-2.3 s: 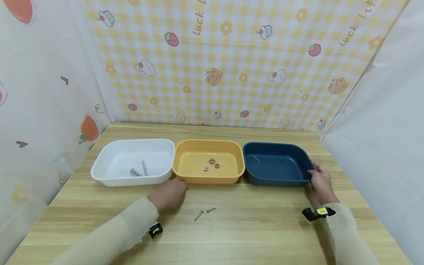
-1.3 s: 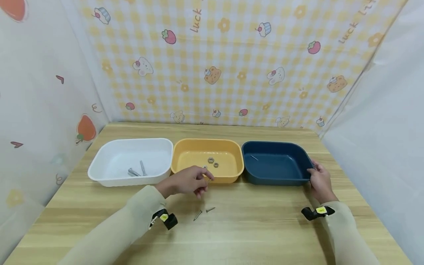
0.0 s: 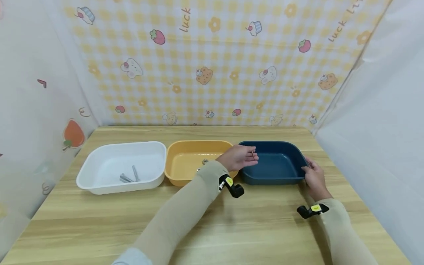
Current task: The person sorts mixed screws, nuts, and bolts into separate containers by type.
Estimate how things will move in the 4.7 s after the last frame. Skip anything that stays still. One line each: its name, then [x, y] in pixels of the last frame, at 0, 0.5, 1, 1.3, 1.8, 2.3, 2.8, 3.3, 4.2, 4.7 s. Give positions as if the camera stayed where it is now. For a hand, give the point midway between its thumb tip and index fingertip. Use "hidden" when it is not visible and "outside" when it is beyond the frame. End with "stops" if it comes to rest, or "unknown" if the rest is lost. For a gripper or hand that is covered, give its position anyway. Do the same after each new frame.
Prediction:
small dark screw: [252, 155] [256, 161] [255, 164] [257, 166] [253, 168] [248, 170] stops
short metal screw: [205, 213] [205, 213] [205, 213] [205, 213] [205, 213] [205, 213] hidden hidden [212, 200] [222, 187]
left hand: [254, 149] [253, 151] [253, 152] [250, 152] [250, 145] [244, 163] [219, 204] [204, 214] [210, 207] [225, 191]

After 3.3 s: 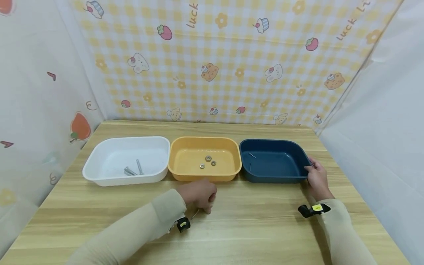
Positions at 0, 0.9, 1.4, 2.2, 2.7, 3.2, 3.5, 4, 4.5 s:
short metal screw: hidden [215, 197] [225, 185] [243, 162] [253, 160] [262, 159] [265, 164] [265, 160] [266, 156]
left hand: [207, 210] [213, 204] [228, 188] [246, 166] [256, 155] [260, 149] [259, 149] [249, 147] [254, 149]

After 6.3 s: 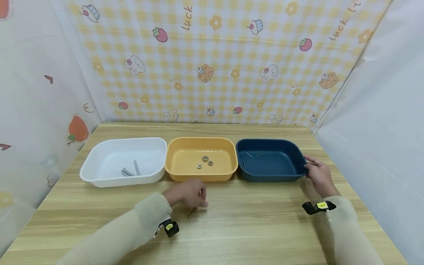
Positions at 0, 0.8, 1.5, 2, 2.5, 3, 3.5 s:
long metal screw: [192, 213] [192, 215] [218, 184] [234, 165] [254, 156] [259, 153] hidden
left hand: [203, 206] [194, 209] [222, 186] [239, 168] [251, 156] [258, 154] [260, 152]

